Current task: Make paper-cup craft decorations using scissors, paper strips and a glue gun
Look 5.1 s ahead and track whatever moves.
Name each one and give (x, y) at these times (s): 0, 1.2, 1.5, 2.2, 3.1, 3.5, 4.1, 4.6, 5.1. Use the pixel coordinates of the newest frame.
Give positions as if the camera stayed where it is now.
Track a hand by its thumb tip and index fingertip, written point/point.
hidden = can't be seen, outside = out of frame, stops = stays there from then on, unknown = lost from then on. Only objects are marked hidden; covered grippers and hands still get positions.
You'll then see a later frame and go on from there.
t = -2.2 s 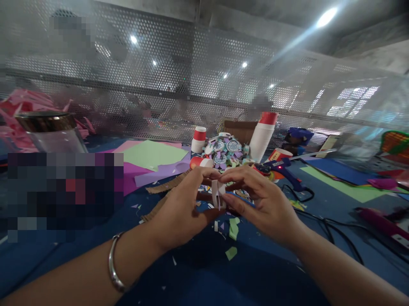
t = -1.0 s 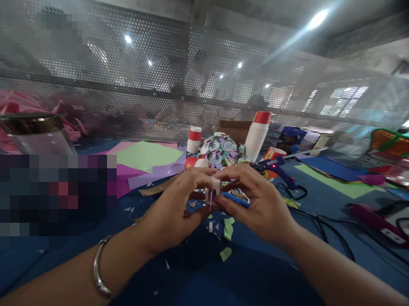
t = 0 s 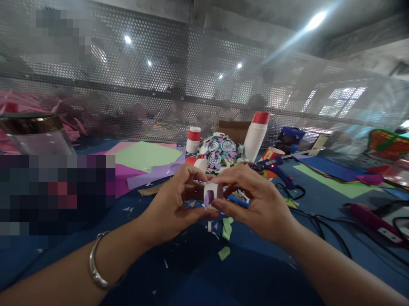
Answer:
white paper-cup base piece with purple strip: (213, 195) (211, 204) (211, 204) (212, 197) (209, 185) (210, 184) (207, 188) stops
left hand: (219, 216)/(205, 184) (215, 228)/(205, 190) (217, 228)/(205, 193) (218, 207)/(211, 177) (219, 194)/(206, 172) (216, 189)/(213, 167) (203, 199)/(211, 177) (207, 205)/(221, 173) (213, 186)/(215, 180)
right hand: (214, 203)/(211, 185) (212, 210)/(210, 201) (212, 212)/(212, 200) (213, 200)/(212, 187) (215, 187)/(221, 171) (216, 188)/(222, 169) (208, 199)/(214, 183) (212, 197)/(217, 182) (214, 201)/(216, 187)

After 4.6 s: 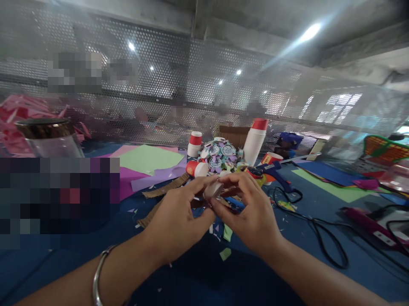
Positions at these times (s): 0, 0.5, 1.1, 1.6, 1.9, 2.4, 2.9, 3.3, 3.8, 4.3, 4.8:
left hand: (211, 206)/(223, 176) (217, 188)/(218, 182) (215, 186)/(216, 180) (218, 189)/(217, 182) (217, 189)/(217, 181) (218, 190)/(216, 180) (220, 200)/(212, 182) (218, 204)/(210, 193) (218, 207)/(212, 204) (217, 208)/(214, 210) (216, 201)/(209, 205)
right hand: (215, 198)/(220, 185) (217, 202)/(219, 189) (220, 201)/(221, 187) (221, 202)/(221, 187) (222, 201)/(222, 187) (221, 204)/(220, 186) (222, 201)/(221, 191) (220, 199)/(222, 193) (220, 200)/(224, 198) stops

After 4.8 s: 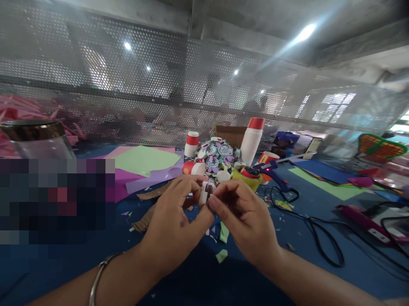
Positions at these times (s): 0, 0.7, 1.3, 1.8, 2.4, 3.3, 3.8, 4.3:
white paper-cup base piece with purple strip: (206, 194) (207, 195) (209, 195) (209, 199) (208, 198) (207, 197) (208, 201) (208, 203)
left hand: (210, 203)/(203, 208) (210, 207)/(206, 207) (212, 209)/(213, 203) (214, 214)/(216, 206) (212, 212)/(216, 207) (214, 213)/(218, 211) (210, 218)/(219, 212) (209, 219)/(217, 215)
right hand: (212, 200)/(215, 199) (213, 197)/(213, 196) (213, 198)/(214, 193) (213, 204)/(212, 197) (212, 203)/(212, 198) (210, 203)/(210, 199) (211, 208)/(211, 201) (212, 210)/(211, 202)

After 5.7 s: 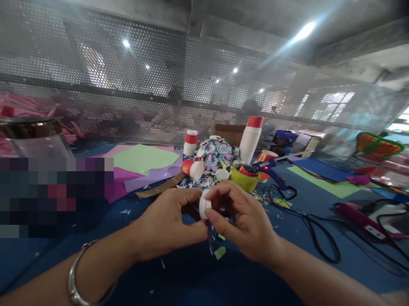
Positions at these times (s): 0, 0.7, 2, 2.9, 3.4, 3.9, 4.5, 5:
white paper-cup base piece with purple strip: (205, 205) (206, 203) (207, 201) (207, 199) (205, 194) (207, 194) (206, 193) (203, 190)
left hand: (207, 225)/(218, 219) (209, 224)/(219, 218) (209, 224)/(214, 215) (209, 220)/(205, 215) (205, 211)/(207, 207) (212, 216)/(210, 207) (214, 208)/(213, 208) (214, 193)/(207, 201)

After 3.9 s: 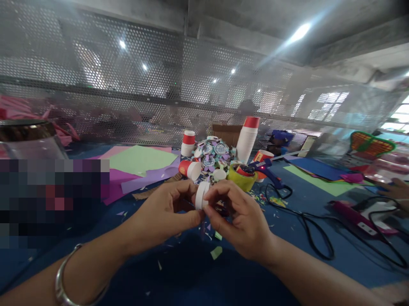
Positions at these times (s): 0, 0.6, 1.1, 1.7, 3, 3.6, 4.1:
white paper-cup base piece with purple strip: (203, 196) (202, 195) (199, 192) (198, 192) (200, 197) (202, 199) (202, 185)
left hand: (208, 217)/(206, 208) (210, 208)/(209, 208) (209, 194)/(203, 202) (196, 189)/(197, 186) (203, 195)/(202, 194) (206, 199)/(202, 195) (207, 207)/(202, 169)
right hand: (208, 208)/(206, 204) (208, 210)/(208, 207) (207, 209)/(208, 201) (209, 191)/(213, 186) (214, 183)/(217, 191) stops

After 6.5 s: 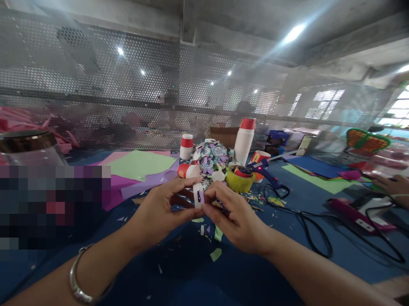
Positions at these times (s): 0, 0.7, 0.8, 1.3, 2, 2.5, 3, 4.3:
white paper-cup base piece with purple strip: (199, 196) (199, 201) (198, 199) (198, 193) (199, 191) (200, 190) (200, 197) (196, 187)
left hand: (206, 211)/(205, 180) (205, 216)/(209, 185) (205, 214)/(208, 184) (202, 211)/(205, 180) (202, 208)/(204, 176) (207, 203)/(204, 177) (207, 214)/(208, 185) (198, 182)/(201, 182)
right hand: (207, 205)/(209, 211) (205, 211)/(210, 216) (204, 208)/(209, 213) (211, 184)/(208, 182) (211, 185)/(210, 185) (206, 201)/(210, 203) (208, 211)/(215, 216) (202, 193)/(207, 196)

